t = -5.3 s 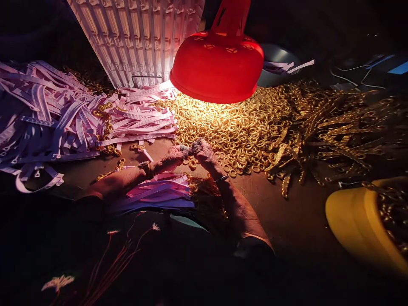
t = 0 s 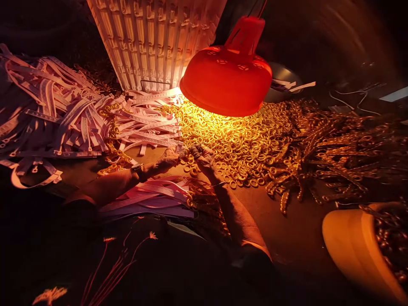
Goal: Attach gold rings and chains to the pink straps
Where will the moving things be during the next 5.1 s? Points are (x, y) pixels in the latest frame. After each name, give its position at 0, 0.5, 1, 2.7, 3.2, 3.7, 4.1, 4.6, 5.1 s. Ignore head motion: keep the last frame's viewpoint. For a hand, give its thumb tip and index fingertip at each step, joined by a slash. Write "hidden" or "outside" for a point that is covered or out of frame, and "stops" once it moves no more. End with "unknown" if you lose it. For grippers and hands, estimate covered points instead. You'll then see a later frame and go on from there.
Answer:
pink strap: (156, 167) (158, 169) hidden (162, 170) (162, 170) (162, 171) (162, 176) (162, 174) (151, 195)
gold chain: hidden hidden hidden (200, 163) (204, 150) (203, 157) (198, 163) (196, 165) (198, 183)
gold ring: (191, 150) (190, 150) (193, 153) (193, 153) (198, 142) (197, 152) (190, 154) (189, 153) (188, 181)
right hand: (193, 146)/(192, 152) (195, 145)/(189, 147) (193, 153)/(197, 157) (190, 151)/(196, 157) (199, 139)/(198, 142) (196, 148)/(199, 154) (193, 146)/(195, 156) (192, 141)/(193, 151) (176, 193)/(184, 186)

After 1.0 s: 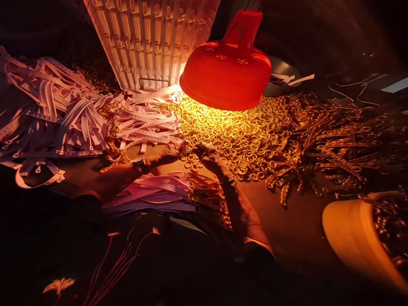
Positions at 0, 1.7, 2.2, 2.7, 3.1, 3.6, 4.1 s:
pink strap: hidden (163, 166) (163, 167) (163, 168) (163, 172) (164, 171) (154, 191)
gold chain: hidden (201, 158) (205, 145) (203, 152) (198, 159) (197, 161) (199, 178)
gold ring: (193, 149) (193, 149) (198, 138) (197, 148) (190, 150) (189, 149) (189, 176)
right hand: (193, 148)/(198, 153) (190, 148)/(197, 153) (199, 134)/(198, 138) (196, 143)/(200, 150) (193, 142)/(196, 151) (192, 137)/(193, 147) (178, 188)/(186, 181)

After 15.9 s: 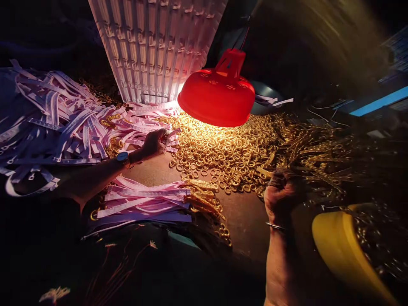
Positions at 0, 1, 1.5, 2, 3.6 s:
gold chain: (266, 173) (214, 154) (198, 148) (203, 157) (191, 174)
gold ring: hidden hidden (192, 135) (195, 145) (180, 161)

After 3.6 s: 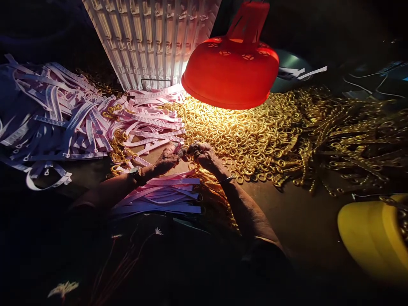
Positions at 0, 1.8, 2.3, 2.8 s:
pink strap: hidden (168, 165) (169, 167) (157, 194)
gold chain: (199, 166) hidden (203, 167) (215, 177)
gold ring: (186, 152) hidden (194, 150) (196, 175)

